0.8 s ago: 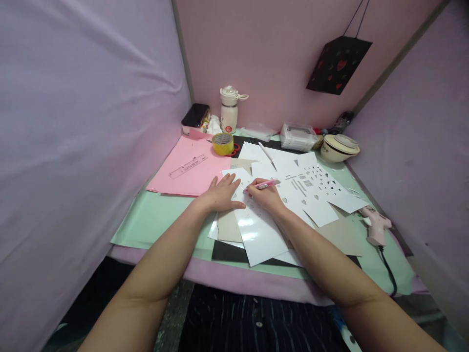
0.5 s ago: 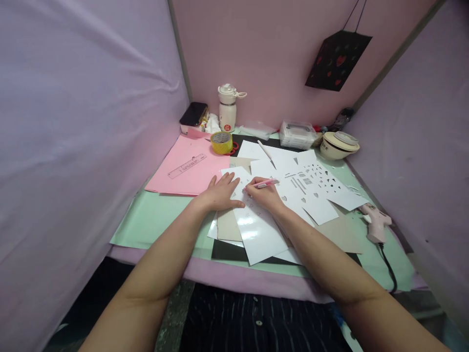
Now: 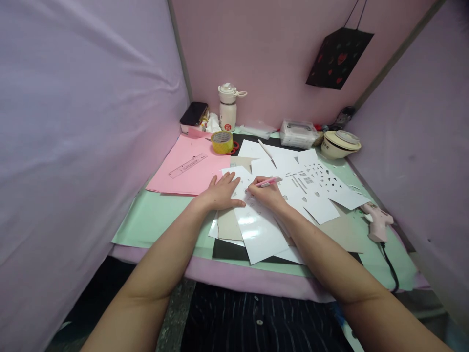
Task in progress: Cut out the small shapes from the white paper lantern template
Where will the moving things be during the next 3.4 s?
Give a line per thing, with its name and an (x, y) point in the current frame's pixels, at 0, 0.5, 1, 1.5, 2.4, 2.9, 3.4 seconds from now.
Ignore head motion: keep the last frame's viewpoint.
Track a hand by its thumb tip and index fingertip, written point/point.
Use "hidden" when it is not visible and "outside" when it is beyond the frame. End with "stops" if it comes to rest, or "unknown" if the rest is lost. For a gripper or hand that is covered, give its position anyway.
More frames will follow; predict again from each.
pink craft knife: (265, 183) (266, 182) (272, 181) (273, 180) (274, 180) (272, 180) (271, 182)
right hand: (252, 189)/(253, 191) (253, 189)/(254, 191) (255, 183)/(254, 187) (255, 182)/(255, 186) (256, 179)/(256, 185) (256, 172)/(250, 172) (258, 171)/(252, 170)

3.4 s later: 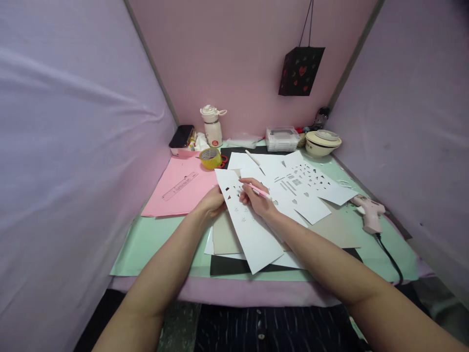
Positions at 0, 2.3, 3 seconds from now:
left hand: (241, 195)/(240, 190) (273, 162)/(276, 148) (221, 187)/(215, 172)

